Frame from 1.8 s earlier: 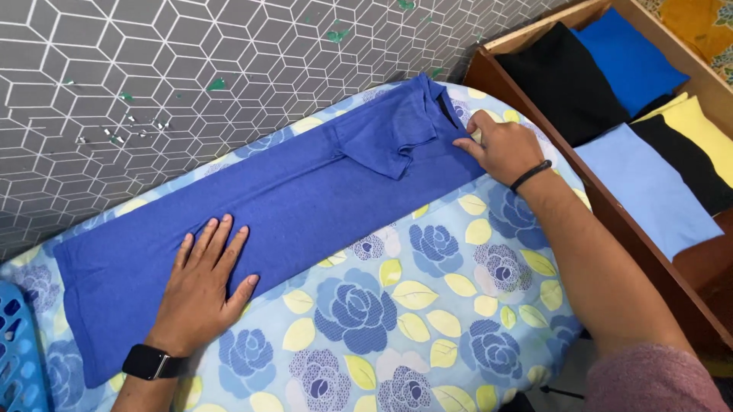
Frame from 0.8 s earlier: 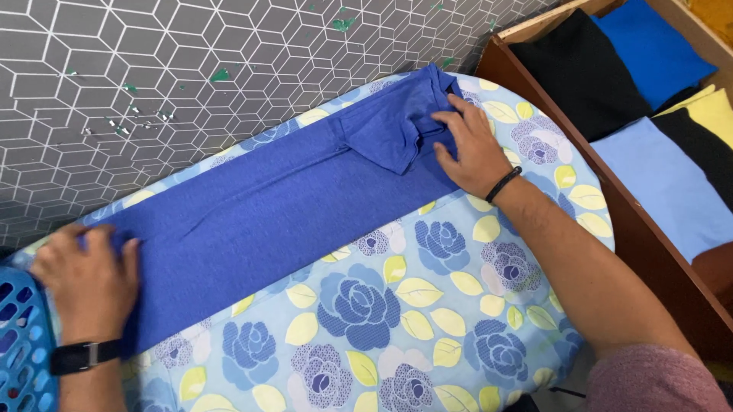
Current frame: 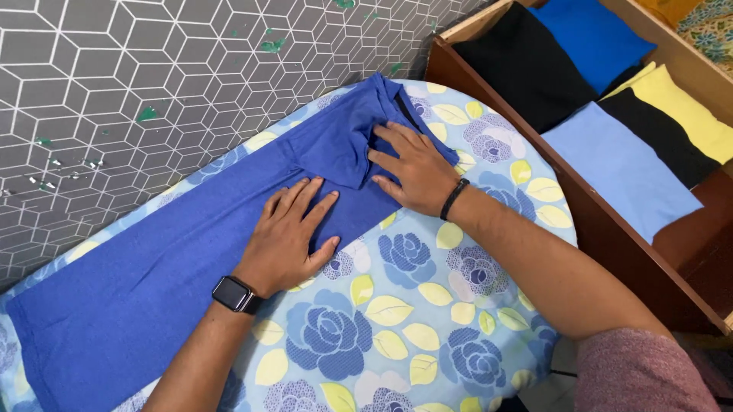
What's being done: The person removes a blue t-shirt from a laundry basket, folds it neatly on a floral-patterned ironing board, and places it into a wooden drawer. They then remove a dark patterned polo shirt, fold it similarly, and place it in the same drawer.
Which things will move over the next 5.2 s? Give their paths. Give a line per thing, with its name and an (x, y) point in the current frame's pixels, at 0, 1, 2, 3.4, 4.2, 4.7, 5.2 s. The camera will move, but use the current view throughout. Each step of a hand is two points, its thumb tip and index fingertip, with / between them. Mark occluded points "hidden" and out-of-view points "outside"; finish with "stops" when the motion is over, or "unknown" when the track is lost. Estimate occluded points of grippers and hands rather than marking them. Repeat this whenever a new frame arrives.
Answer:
left hand: (336, 241)/(336, 195) (365, 205)/(362, 166) (378, 216)/(376, 171) (335, 179)/(331, 161) (356, 212)/(349, 204) (359, 211)/(351, 211) (343, 201)/(326, 158)
right hand: (375, 177)/(367, 154) (378, 181)/(394, 119) (369, 146)/(356, 104) (368, 136)/(368, 130) (385, 134)/(372, 120) (398, 141)/(380, 109) (329, 163)/(324, 126)

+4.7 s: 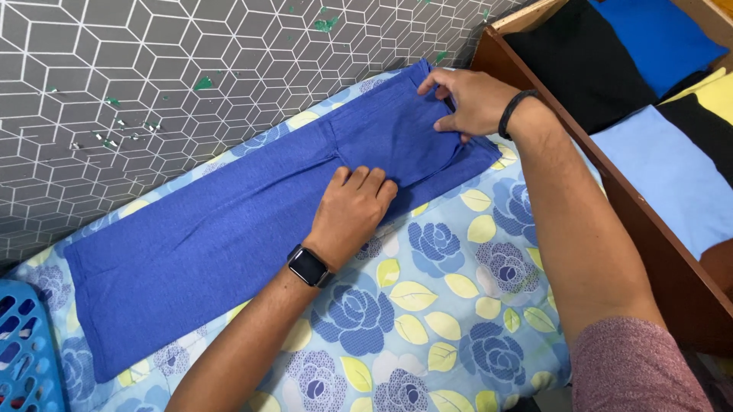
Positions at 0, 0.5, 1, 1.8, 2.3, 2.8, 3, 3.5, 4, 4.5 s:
blue t-shirt: (281, 200) (281, 202) (280, 211) (270, 207) (288, 200) (296, 197) (315, 184) (344, 173) (382, 165) (364, 168)
left hand: (393, 193)/(384, 193) (377, 183)/(365, 140) (149, 241)/(137, 213) (97, 260)/(70, 278) (87, 279)/(91, 276) (163, 246)/(157, 244) (224, 249)/(208, 235) (208, 252)/(203, 242) (283, 191)/(261, 185) (253, 154)/(250, 158)
right hand: (437, 129)/(422, 96) (367, 145)/(364, 109) (364, 152)/(358, 112) (278, 182)/(263, 168) (193, 262)/(185, 247) (178, 222)/(171, 234) (218, 195)/(233, 177) (377, 104)/(357, 73) (431, 88)/(442, 83) (431, 91)/(442, 90)

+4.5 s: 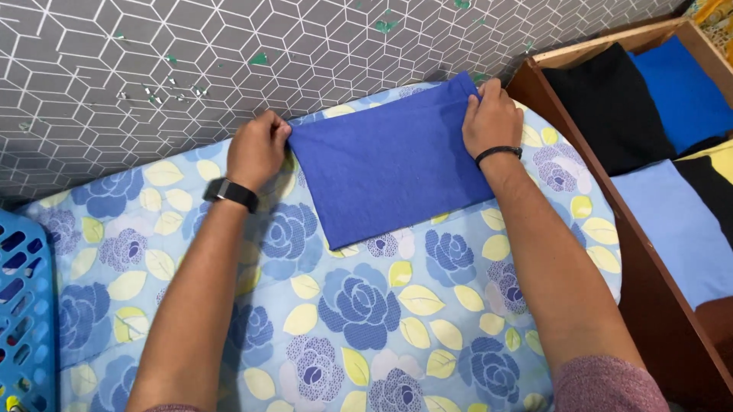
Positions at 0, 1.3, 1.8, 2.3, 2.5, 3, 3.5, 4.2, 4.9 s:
blue t-shirt: (392, 162) (396, 161) (373, 176) (304, 223) (303, 221) (297, 223) (297, 220) (345, 187) (358, 201)
left hand: (286, 129)/(282, 132) (307, 129)/(301, 157) (291, 192)/(295, 218) (210, 218)/(194, 244) (198, 189)/(190, 206) (207, 213)/(175, 198) (217, 243)/(221, 221) (356, 183)/(342, 128) (373, 243)/(356, 186)
right hand: (470, 98)/(481, 98) (467, 95)/(491, 107) (440, 109)/(456, 116) (333, 175)/(339, 146) (322, 207)/(314, 168) (319, 210)/(329, 157) (341, 136)/(311, 168) (366, 134)/(338, 159) (369, 155)/(367, 117)

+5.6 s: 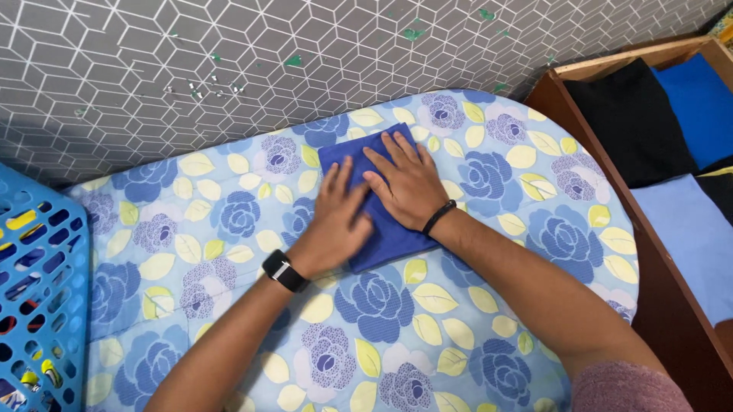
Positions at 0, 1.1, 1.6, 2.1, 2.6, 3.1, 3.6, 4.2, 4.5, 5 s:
blue t-shirt: (380, 197) (397, 171) (643, 129) outside outside outside outside outside hidden hidden
left hand: (364, 214)/(367, 183) (341, 158)/(338, 127) (510, 122)/(506, 107) (563, 239)/(576, 220) (563, 237)/(578, 216) (568, 234)/(581, 215) (563, 230)/(578, 213) (140, 143)/(134, 140) outside outside
right hand: (366, 176)/(365, 150) (438, 148)/(421, 118) (624, 115)/(600, 97) outside outside outside (704, 154)/outside (589, 118)/(617, 76) (292, 168)/(284, 133) (239, 213)/(232, 200)

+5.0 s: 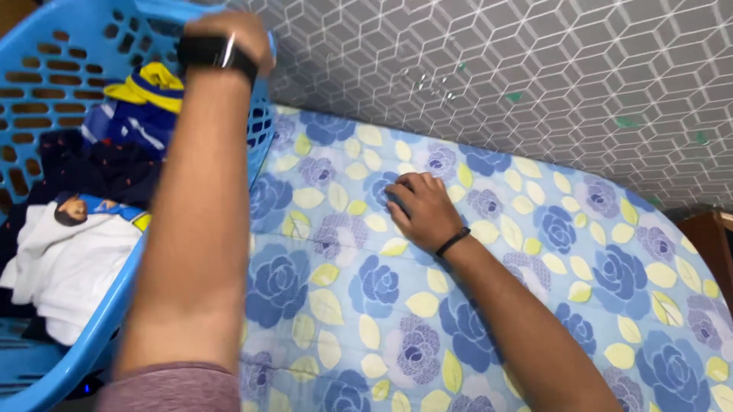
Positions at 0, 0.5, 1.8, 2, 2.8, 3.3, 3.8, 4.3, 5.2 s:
navy patterned polo shirt with orange trim: (97, 172) (97, 172) (255, 28) (280, 5) (425, 124) (558, 110) (529, 212) (513, 214) (529, 197)
left hand: (260, 54)/(249, 40) (233, 114)/(225, 129) unknown
right hand: (390, 204)/(389, 191) (405, 209)/(402, 196) (416, 188)/(416, 166) (448, 157)/(491, 109) (597, 129)/(608, 113) outside (620, 189)/(644, 156) (609, 180)/(621, 172) outside

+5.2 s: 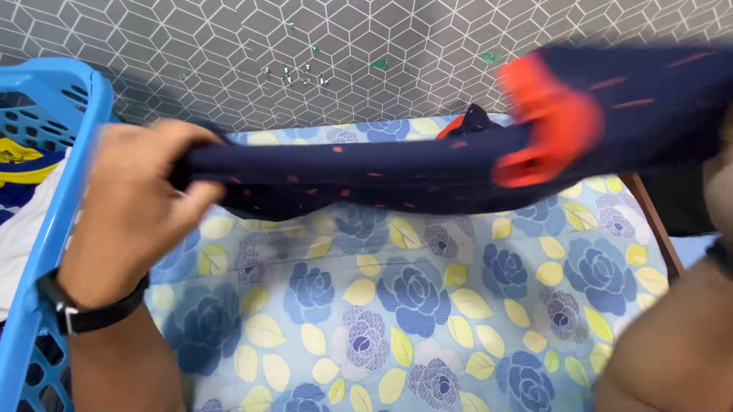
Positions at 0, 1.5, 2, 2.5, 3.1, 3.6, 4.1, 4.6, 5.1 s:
navy patterned polo shirt with orange trim: (401, 166) (390, 258) (408, 280) (393, 260) (389, 248) (385, 250) (384, 252) (397, 258) (394, 256)
left hand: (210, 185)/(218, 148) (158, 373)/(201, 362) (276, 232)/(271, 200) (275, 148)/(264, 143) (256, 143)/(237, 151) (189, 135)/(186, 137) (200, 147)/(186, 138) (370, 145)/(359, 130) (365, 144)/(363, 132)
right hand: (732, 118)/(728, 91) (635, 385)/(623, 370) (551, 195)/(553, 177) (526, 97)/(533, 99) (537, 116)/(537, 90) (588, 89)/(593, 91) (531, 109)/(546, 133) (537, 163)/(555, 172) (533, 133)/(560, 137)

